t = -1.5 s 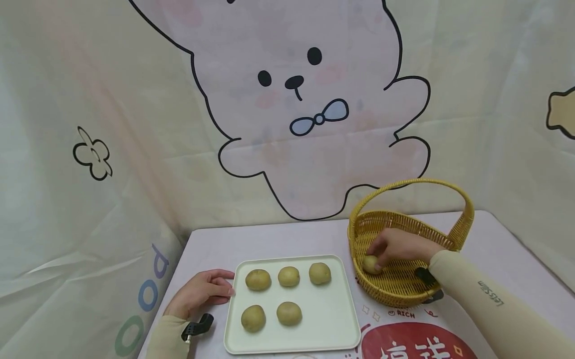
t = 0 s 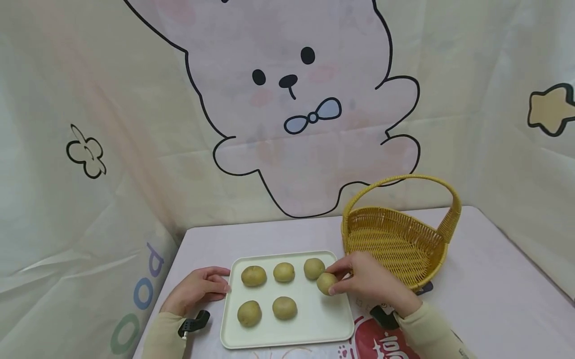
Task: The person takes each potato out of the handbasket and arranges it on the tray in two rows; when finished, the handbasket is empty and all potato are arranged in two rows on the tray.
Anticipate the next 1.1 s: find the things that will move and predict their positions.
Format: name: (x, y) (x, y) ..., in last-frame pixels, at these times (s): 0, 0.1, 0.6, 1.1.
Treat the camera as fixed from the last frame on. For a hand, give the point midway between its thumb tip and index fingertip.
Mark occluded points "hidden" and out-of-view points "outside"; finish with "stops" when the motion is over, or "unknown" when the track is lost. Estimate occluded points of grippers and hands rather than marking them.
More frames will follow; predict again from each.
small yellow potato: (327, 283) (323, 287) (319, 300) (318, 300)
right hand: (330, 286) (326, 291) (322, 302) (321, 303)

